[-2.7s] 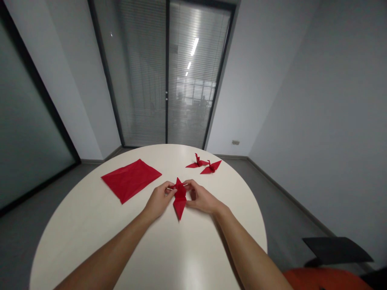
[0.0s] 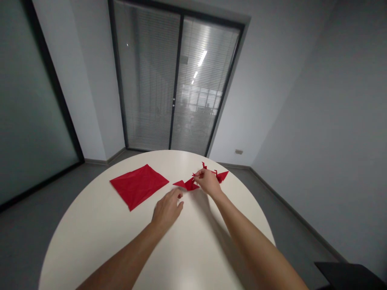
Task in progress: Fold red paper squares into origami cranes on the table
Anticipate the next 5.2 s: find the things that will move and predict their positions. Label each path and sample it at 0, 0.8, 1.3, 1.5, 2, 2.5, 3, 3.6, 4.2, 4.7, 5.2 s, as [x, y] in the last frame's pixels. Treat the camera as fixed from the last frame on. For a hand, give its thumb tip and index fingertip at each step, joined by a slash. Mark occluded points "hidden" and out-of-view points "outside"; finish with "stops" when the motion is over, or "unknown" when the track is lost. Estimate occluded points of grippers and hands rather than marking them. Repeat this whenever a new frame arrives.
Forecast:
red origami crane: [189, 184] [182, 159] [197, 163] [199, 165] [202, 166] [205, 168] stops
red paper square: [138, 185] [138, 185] [138, 185] [138, 185] [138, 185] [141, 183] [176, 193] [185, 206] [182, 208] stops
left hand: [180, 202]/[182, 199] [177, 195]/[179, 195] [176, 193]/[178, 195] [176, 193]/[178, 195] [176, 192]/[178, 193] [163, 188]/[157, 180] [197, 206]/[193, 209] [190, 208]/[188, 194] [186, 204]/[184, 191] [184, 201]/[182, 190] [182, 199]/[182, 188]
right hand: [196, 179]/[196, 178] [188, 151]/[188, 151] [200, 152]/[199, 154] [202, 153]/[201, 155] [203, 156]/[203, 157] [188, 182]/[189, 181] [196, 188]/[195, 198] [197, 192]/[196, 204] [192, 198]/[195, 187] [187, 197]/[188, 187] [192, 194]/[196, 184]

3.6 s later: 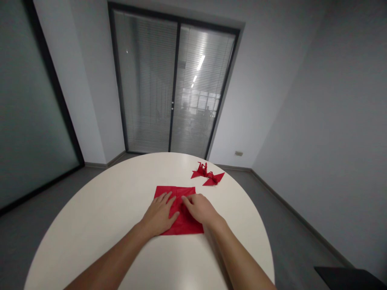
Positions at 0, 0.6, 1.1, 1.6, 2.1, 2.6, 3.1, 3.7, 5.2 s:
red paper square: [178, 209] [176, 212] [175, 211] [176, 211] [175, 211] [172, 202] [174, 197] [174, 194] [177, 199]
left hand: [177, 211]/[176, 197] [173, 207]/[173, 194] [172, 204]/[171, 193] [170, 202]/[172, 190] [166, 201]/[167, 192] [173, 220]/[173, 198] [162, 216]/[171, 209] [158, 197]/[159, 201] [171, 206]/[175, 195]
right hand: [183, 195]/[182, 207] [180, 201]/[185, 190] [175, 200]/[178, 190] [180, 197]/[186, 187] [179, 200]/[181, 190] [174, 215]/[174, 198] [179, 214]/[178, 200] [185, 204]/[183, 199] [176, 200]/[179, 190]

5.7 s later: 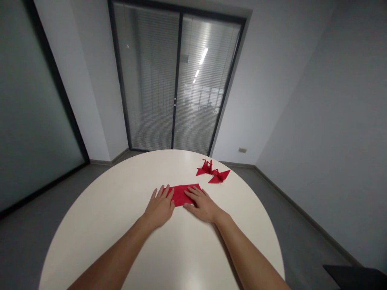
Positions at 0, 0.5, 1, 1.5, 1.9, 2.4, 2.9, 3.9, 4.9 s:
left hand: [171, 201]/[174, 190] [179, 204]/[182, 196] [180, 206]/[184, 199] [179, 202]/[183, 203] [172, 198]/[176, 199] [169, 201]/[176, 200] [173, 196]/[172, 182] [183, 209]/[185, 194] [176, 201]/[179, 191]
right hand: [185, 205]/[186, 190] [185, 209]/[182, 194] [186, 212]/[183, 197] [187, 208]/[185, 199] [196, 203]/[189, 200] [194, 209]/[185, 200] [192, 195]/[190, 192] [182, 200]/[180, 189] [186, 203]/[186, 190]

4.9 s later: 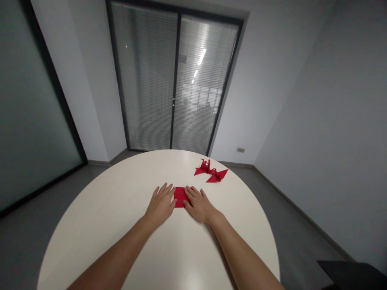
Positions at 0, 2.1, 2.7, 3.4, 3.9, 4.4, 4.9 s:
left hand: [175, 200]/[178, 190] [178, 202]/[181, 201] [177, 203]/[181, 200] [178, 205]/[181, 199] [176, 202]/[179, 192] [176, 204]/[182, 189] [176, 203]/[185, 202]
right hand: [184, 202]/[185, 189] [190, 203]/[186, 193] [192, 197]/[192, 183] [187, 204]/[185, 195] [187, 205]/[185, 192] [190, 200]/[186, 189] [200, 201]/[187, 199]

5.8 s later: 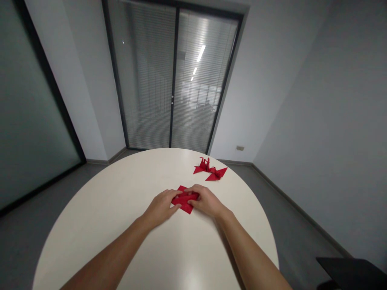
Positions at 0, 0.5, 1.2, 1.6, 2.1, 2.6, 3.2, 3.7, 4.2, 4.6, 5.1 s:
left hand: [178, 204]/[183, 195] [173, 202]/[177, 202] [180, 206]/[181, 203] [179, 204]/[181, 202] [179, 208]/[185, 200] [177, 208]/[184, 201] [177, 207]/[183, 198] [176, 204]/[183, 196] [182, 207]/[189, 200] [182, 208]/[187, 204] [179, 207]/[183, 197]
right hand: [192, 202]/[184, 192] [186, 211]/[184, 206] [185, 208]/[179, 200] [188, 208]/[185, 200] [192, 199]/[191, 187] [193, 199]/[194, 183] [196, 197]/[193, 178] [188, 206]/[182, 198] [189, 200]/[183, 198] [184, 201]/[181, 190] [184, 204]/[179, 190]

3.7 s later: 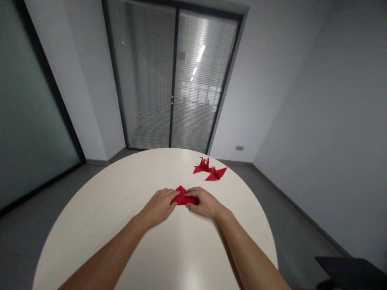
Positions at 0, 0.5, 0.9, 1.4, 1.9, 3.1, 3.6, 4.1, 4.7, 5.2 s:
left hand: [176, 203]/[182, 195] [181, 206]/[188, 199] [182, 207]/[187, 203] [179, 206]/[183, 196] [178, 204]/[183, 194] [181, 199]/[185, 194] [172, 193]/[172, 184] [171, 188]/[169, 177] [176, 200]/[185, 196] [181, 205]/[186, 201]
right hand: [188, 205]/[182, 197] [188, 199]/[183, 197] [184, 200]/[181, 189] [184, 203]/[179, 189] unknown

